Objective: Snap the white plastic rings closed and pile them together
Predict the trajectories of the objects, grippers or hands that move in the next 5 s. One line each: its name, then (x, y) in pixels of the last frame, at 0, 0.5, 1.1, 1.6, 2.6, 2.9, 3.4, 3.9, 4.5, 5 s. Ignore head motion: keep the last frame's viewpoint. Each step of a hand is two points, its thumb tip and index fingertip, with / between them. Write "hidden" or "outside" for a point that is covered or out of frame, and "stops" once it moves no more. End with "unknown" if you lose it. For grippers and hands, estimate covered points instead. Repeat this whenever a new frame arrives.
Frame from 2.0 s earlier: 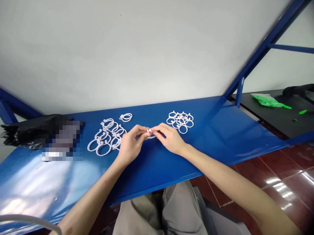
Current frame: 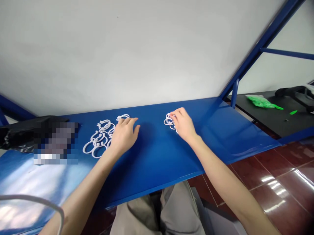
white plastic ring: (124, 117) (129, 118) (150, 127) (148, 132) (180, 117) hidden hidden hidden hidden hidden
white plastic ring: (124, 121) (124, 121) (124, 121) (124, 121) (124, 121) (124, 121) (127, 124) (146, 127) (150, 134) (164, 122)
left hand: (139, 125)/(139, 118) (129, 120)/(129, 122) (152, 139)/(155, 140) (146, 130)/(148, 130) (117, 130)/(120, 126) (118, 126)/(120, 124) (124, 129)/(125, 126) (143, 133)/(146, 132) (147, 133)/(148, 131) (139, 133)/(143, 127)
right hand: (171, 116)/(169, 116) (178, 116)/(176, 116) (153, 131)/(152, 128) (152, 134)/(149, 133) (178, 114)/(177, 113) (174, 115)/(173, 115) (174, 114)/(173, 115) (153, 130)/(153, 125) (153, 134)/(149, 134) (167, 118)/(164, 118)

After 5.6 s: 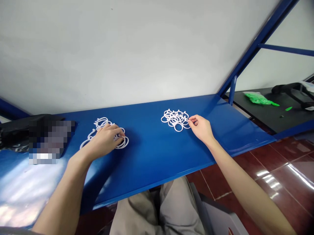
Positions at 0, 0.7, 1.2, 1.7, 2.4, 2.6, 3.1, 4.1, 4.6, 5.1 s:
white plastic ring: hidden (127, 130) (135, 131) (140, 127) (153, 129) (168, 125) (169, 124) hidden hidden hidden
white plastic ring: hidden (132, 137) (132, 137) (132, 137) (132, 137) (132, 137) (131, 137) (145, 130) (145, 137) (180, 111)
left hand: (124, 136)/(123, 138) (123, 126)/(119, 131) (133, 129)/(127, 138) (136, 125)/(138, 125) (137, 132)/(139, 129) (129, 132)/(133, 128) (132, 133)/(132, 134) (142, 130)/(144, 129) (143, 135)/(146, 140) (122, 134)/(130, 128)
right hand: (189, 121)/(189, 121) (188, 119)/(189, 120) (141, 135)/(135, 133) (144, 132)/(140, 127) (152, 125)/(151, 125) (168, 120)/(165, 120) (172, 120)/(169, 119) (147, 134)/(149, 132) (147, 138)/(147, 142) (178, 114)/(179, 114)

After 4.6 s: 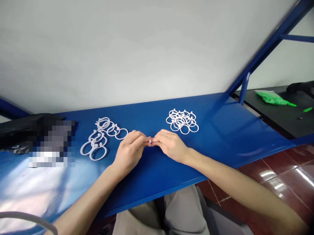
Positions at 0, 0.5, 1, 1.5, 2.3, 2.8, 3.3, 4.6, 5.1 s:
white plastic ring: (150, 142) (187, 112) (183, 111) hidden hidden hidden hidden hidden hidden
white plastic ring: hidden hidden (123, 134) (126, 135) (144, 137) (146, 136) (148, 136) (191, 112) hidden
left hand: (147, 138)/(150, 143) (125, 136)/(133, 130) (129, 133)/(131, 129) (128, 134)/(131, 133) (143, 133)/(142, 133) (146, 132)/(147, 132) (146, 133)/(148, 132) (126, 141)/(131, 135) (129, 138)/(128, 139)
right hand: (151, 142)/(151, 146) (184, 114)/(185, 115) (183, 110)/(181, 111) (183, 109)/(179, 110) (145, 138)/(145, 138) (149, 140)/(147, 134) (151, 134)/(150, 138) (192, 110)/(190, 108) (195, 108)/(190, 106)

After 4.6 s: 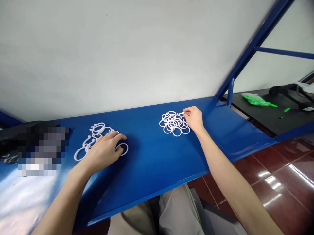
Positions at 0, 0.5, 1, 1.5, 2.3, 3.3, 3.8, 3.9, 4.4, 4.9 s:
white plastic ring: (122, 149) (123, 149) (141, 142) (144, 136) (190, 118) (187, 118) (186, 118) (186, 118) (186, 118) hidden
white plastic ring: (113, 134) (113, 134) (113, 134) (113, 134) (113, 134) (130, 132) (139, 138) (140, 139) (141, 143) (189, 118)
white plastic ring: (106, 131) (106, 131) (106, 131) (106, 131) (106, 131) (121, 131) stops
left hand: (120, 146)/(126, 139) (123, 142)/(123, 144) (138, 139)/(135, 141) (141, 138)/(143, 135) (120, 137)/(117, 137) (132, 136)/(131, 138) (137, 136)/(135, 134) (136, 135)/(134, 134) (139, 139)/(139, 142) (126, 136)/(124, 132)
right hand: (184, 113)/(182, 111) (186, 111)/(181, 110) (144, 150)/(139, 135) (147, 138)/(145, 136) (189, 120)/(189, 120) (184, 118)/(182, 115) (141, 135)/(139, 135) (141, 137)/(140, 137) (141, 142)/(142, 145) (187, 116)/(186, 113)

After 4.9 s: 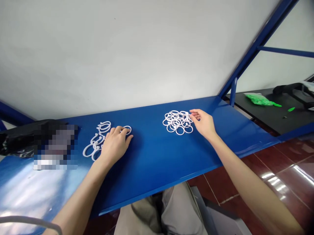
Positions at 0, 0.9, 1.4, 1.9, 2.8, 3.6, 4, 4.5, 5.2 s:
white plastic ring: (126, 130) (133, 128) (144, 129) (145, 133) (160, 117) (189, 121) hidden hidden hidden
white plastic ring: (104, 125) (104, 125) (104, 125) (104, 125) (104, 125) (114, 128) (133, 124) (143, 134) (147, 131)
left hand: (131, 134)/(129, 131) (132, 132)/(131, 132) (141, 136)/(140, 136) (141, 133)/(141, 133) (128, 130)/(127, 126) (116, 129)/(116, 129) (133, 132)/(137, 131) (141, 132)/(140, 134) (143, 134)/(143, 133)
right hand: (190, 115)/(188, 113) (200, 114)/(197, 114) (142, 129)/(140, 131) (144, 133)/(145, 135) (162, 122)/(160, 123) (186, 119)/(184, 119) (148, 126)/(146, 122) (148, 134)/(144, 131) (152, 130)/(147, 131)

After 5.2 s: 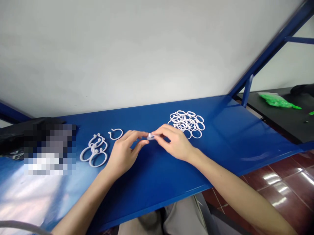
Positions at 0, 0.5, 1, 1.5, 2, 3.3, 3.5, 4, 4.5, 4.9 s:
white plastic ring: (151, 136) (189, 116) hidden hidden hidden hidden hidden hidden hidden hidden
white plastic ring: (116, 134) (116, 134) (126, 132) (150, 134) (150, 142) (195, 120) hidden hidden hidden hidden
white plastic ring: (95, 142) (95, 142) (95, 142) (95, 142) (95, 142) (118, 138) (121, 137) (123, 139) (149, 145) (151, 148)
white plastic ring: (100, 147) (100, 147) (100, 147) (100, 147) (100, 147) hidden hidden (115, 149) (147, 154) (147, 154)
white plastic ring: (98, 159) (98, 159) (98, 159) (98, 159) (98, 159) (102, 158) (106, 157) (110, 158) stops
left hand: (146, 139)/(146, 137) (122, 136)/(120, 133) (127, 135)/(126, 137) (150, 147)/(156, 146) (149, 139)/(149, 141) (112, 136)/(120, 131) (116, 136)/(125, 131) (123, 135)/(122, 136) (148, 142)/(145, 144) (147, 146)/(149, 151)
right hand: (157, 135)/(151, 135) (191, 115)/(186, 115) (192, 113)/(186, 112) (155, 138)/(153, 135) (154, 142)/(151, 143) (192, 117)/(190, 118) (192, 114)/(190, 116) (160, 137)/(158, 137) (154, 142)/(152, 142) (150, 156)/(145, 157)

